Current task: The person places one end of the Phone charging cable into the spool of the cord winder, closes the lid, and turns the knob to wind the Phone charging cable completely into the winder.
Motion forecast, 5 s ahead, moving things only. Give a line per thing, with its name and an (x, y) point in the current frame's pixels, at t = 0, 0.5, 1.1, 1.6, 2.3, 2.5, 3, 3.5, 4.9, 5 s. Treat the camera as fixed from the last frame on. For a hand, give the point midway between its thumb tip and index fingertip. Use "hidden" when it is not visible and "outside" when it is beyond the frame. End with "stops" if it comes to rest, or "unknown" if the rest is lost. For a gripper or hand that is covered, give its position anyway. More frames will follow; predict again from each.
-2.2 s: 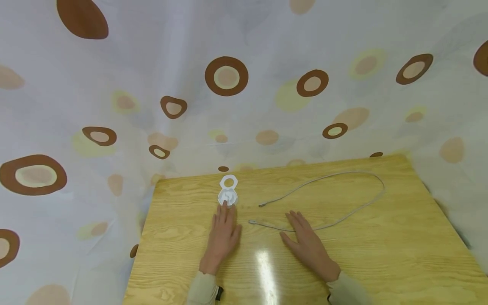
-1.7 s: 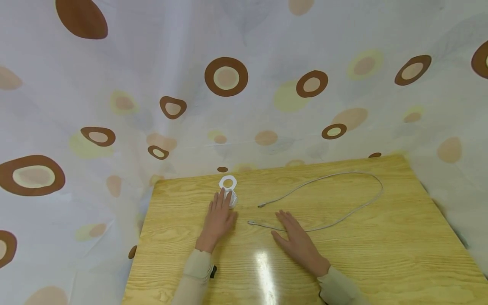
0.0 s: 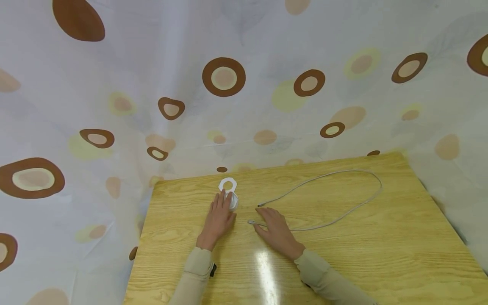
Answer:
white hexagonal cord winder with hinged lid: (228, 195) (228, 196) (228, 199) (229, 203) (229, 206) (229, 207) (230, 208) (233, 215) (235, 226) (236, 227)
left hand: (239, 202) (239, 203) (239, 206) (239, 210) (240, 212) (239, 211) (237, 213) (239, 218) (242, 230) (242, 230)
right hand: (260, 214) (259, 212) (254, 211) (250, 209) (245, 213) (244, 213) (243, 215) (240, 220) (239, 231) (240, 231)

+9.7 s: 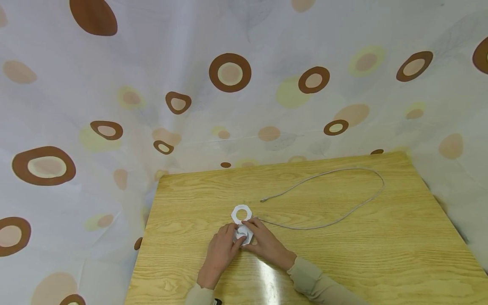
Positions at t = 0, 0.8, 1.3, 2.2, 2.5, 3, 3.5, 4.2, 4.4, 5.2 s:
left hand: (247, 229) (247, 232) (248, 233) (244, 232) (243, 231) (244, 231) (244, 230) (242, 223) (245, 222) (254, 219)
right hand: (247, 230) (247, 230) (247, 231) (247, 231) (247, 231) (247, 230) (247, 231) (248, 230) (250, 229) (257, 224)

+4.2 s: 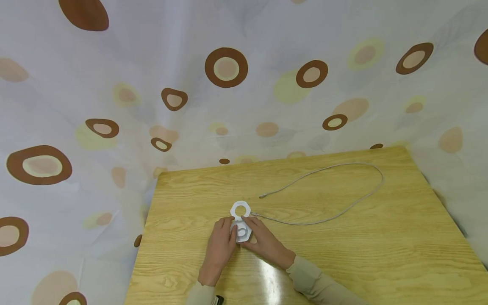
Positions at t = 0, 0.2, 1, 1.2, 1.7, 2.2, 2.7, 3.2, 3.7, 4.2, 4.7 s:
left hand: (241, 219) (243, 218) (252, 216) (254, 215) (260, 213) (267, 212) stops
right hand: (247, 227) (249, 226) (256, 220) (258, 220) (263, 225) (267, 229) (270, 225) stops

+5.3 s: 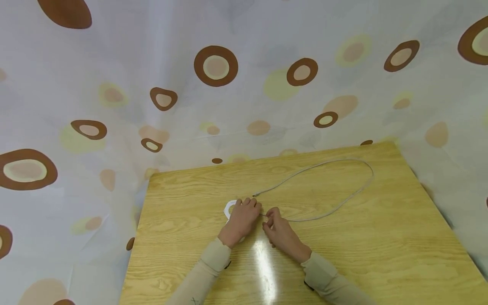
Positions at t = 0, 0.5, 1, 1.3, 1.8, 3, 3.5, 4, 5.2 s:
left hand: (261, 209) (262, 210) (263, 211) (264, 213) (267, 215) (262, 214) (269, 217) stops

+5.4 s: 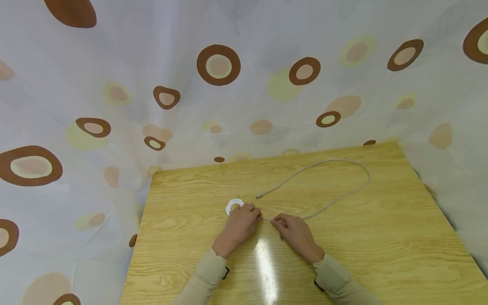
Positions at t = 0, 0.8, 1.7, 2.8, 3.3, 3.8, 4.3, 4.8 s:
gray phone charging cable: (366, 169) (364, 170) (361, 173) (357, 177) stops
left hand: (265, 215) (257, 213) (249, 210) (239, 218) (237, 221) stops
right hand: (276, 220) (275, 220) (274, 218) (269, 222) (267, 225) stops

